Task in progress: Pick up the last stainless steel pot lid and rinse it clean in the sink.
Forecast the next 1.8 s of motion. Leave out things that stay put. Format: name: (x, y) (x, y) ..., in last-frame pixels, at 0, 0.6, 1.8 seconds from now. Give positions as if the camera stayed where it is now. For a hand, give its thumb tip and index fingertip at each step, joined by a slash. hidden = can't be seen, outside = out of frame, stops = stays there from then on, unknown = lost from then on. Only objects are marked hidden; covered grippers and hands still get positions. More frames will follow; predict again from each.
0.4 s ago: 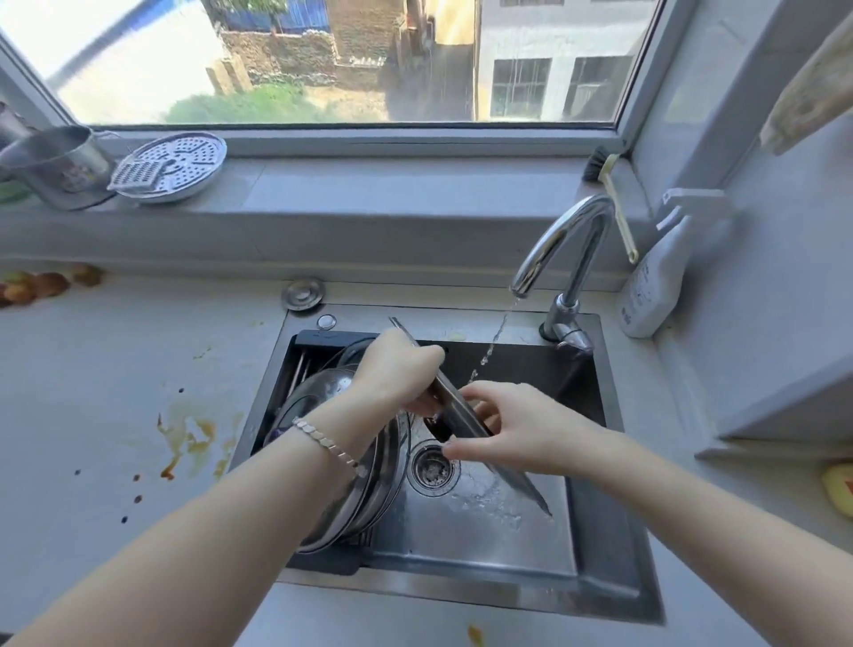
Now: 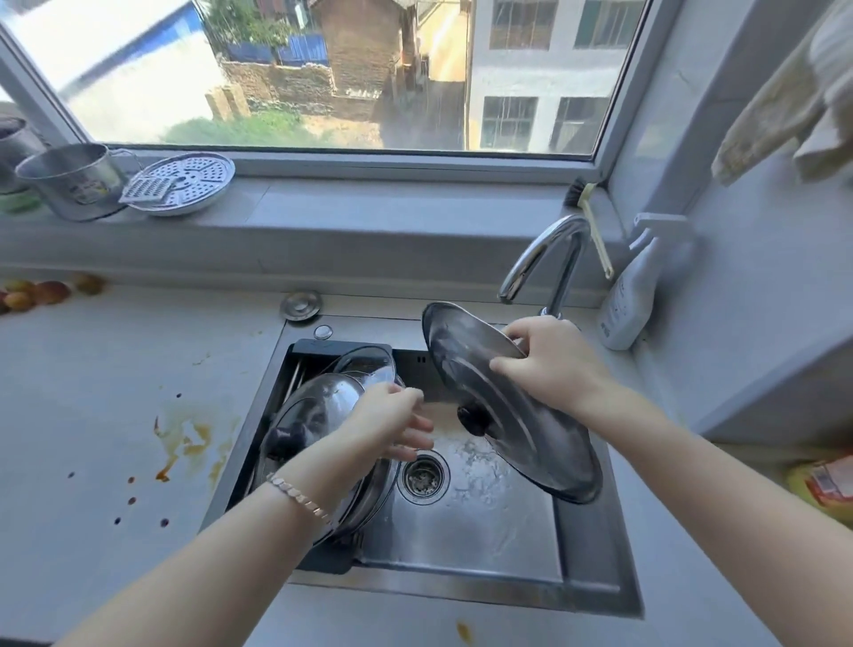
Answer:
large stainless steel pot lid with black knob: (509, 403) (517, 406) (315, 401)
left hand: (418, 394)/(423, 401) (376, 421)/(384, 423) (263, 422)/(276, 420)
right hand: (491, 357)/(489, 353) (488, 332)/(484, 331) (364, 371)/(364, 374)

